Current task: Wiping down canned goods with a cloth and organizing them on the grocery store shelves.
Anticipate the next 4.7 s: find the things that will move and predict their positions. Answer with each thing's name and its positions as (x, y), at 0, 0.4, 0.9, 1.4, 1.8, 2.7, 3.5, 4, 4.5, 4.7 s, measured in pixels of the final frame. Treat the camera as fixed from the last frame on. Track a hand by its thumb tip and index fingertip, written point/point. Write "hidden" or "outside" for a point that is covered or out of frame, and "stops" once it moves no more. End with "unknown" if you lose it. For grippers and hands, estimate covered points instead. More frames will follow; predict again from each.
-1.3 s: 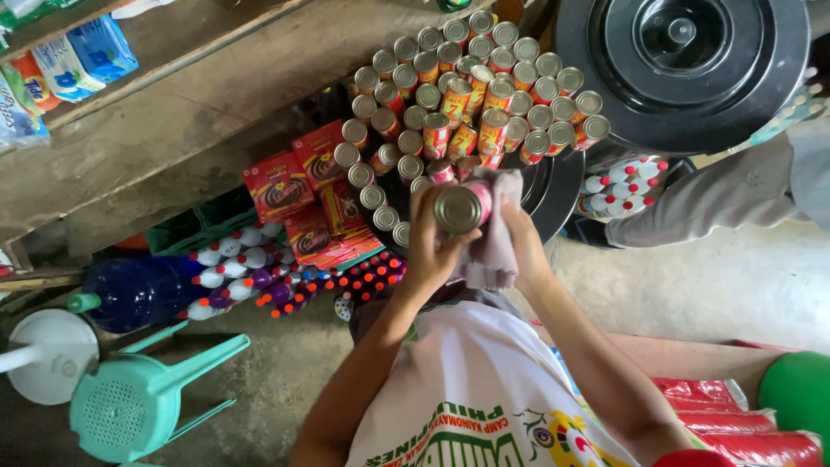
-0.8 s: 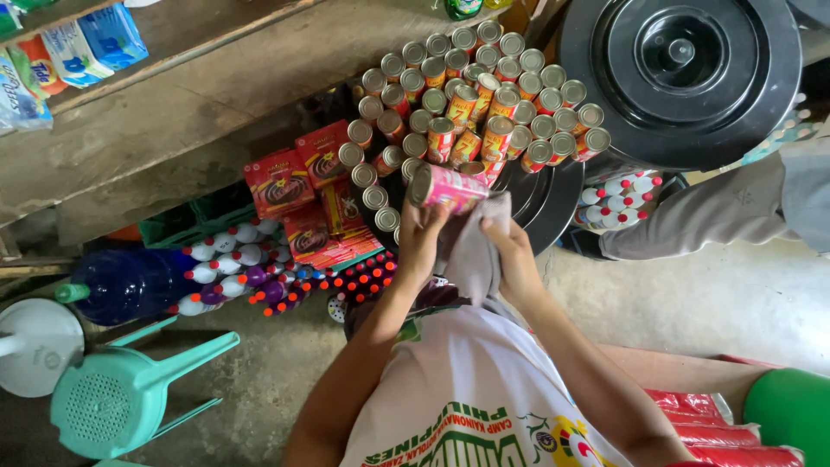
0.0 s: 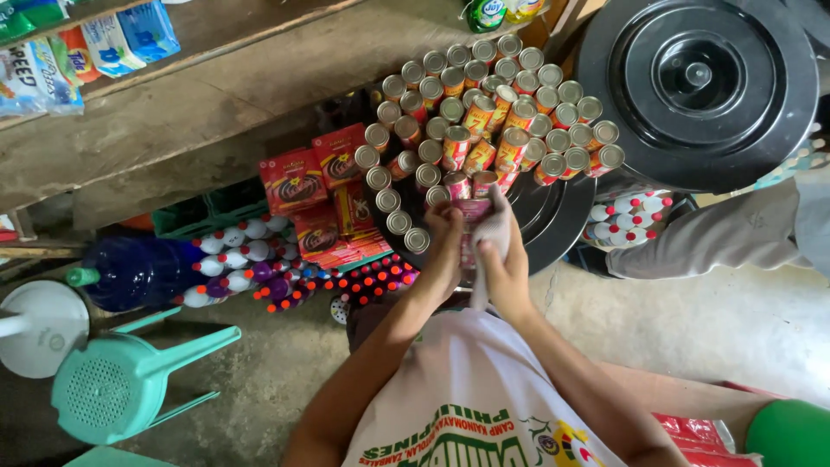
pink Bongga can: (472, 227) (479, 251) (458, 249) (462, 233) (434, 214) (249, 211) outside hidden hidden hidden
pale pinkish-gray cloth: (492, 240) (494, 220) (500, 224) (532, 228) (531, 220) (531, 220) hidden hidden hidden hidden
left hand: (453, 211)/(453, 200) (463, 224)/(487, 219) (434, 220)/(478, 239) (469, 246)/(449, 207) (460, 235)/(420, 196) (303, 243)/(234, 205) outside outside outside outside
right hand: (483, 240)/(497, 198) (500, 207)/(497, 184) (495, 207)/(505, 200) (502, 245)/(514, 243) (466, 214)/(457, 202) (265, 236)/(252, 192) outside unknown

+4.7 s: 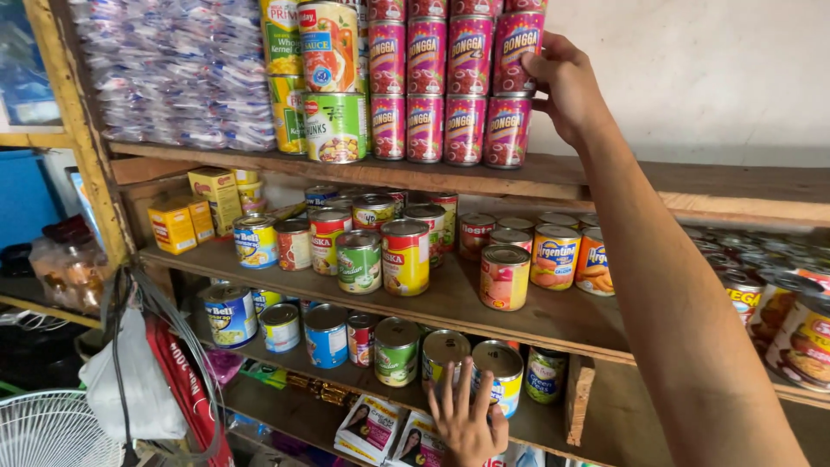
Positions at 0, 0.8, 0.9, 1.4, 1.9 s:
right hand: (527, 57)/(523, 35) (525, 60)/(531, 44) (525, 61)/(530, 43) (509, 90)/(531, 62) (498, 132)/(525, 120)

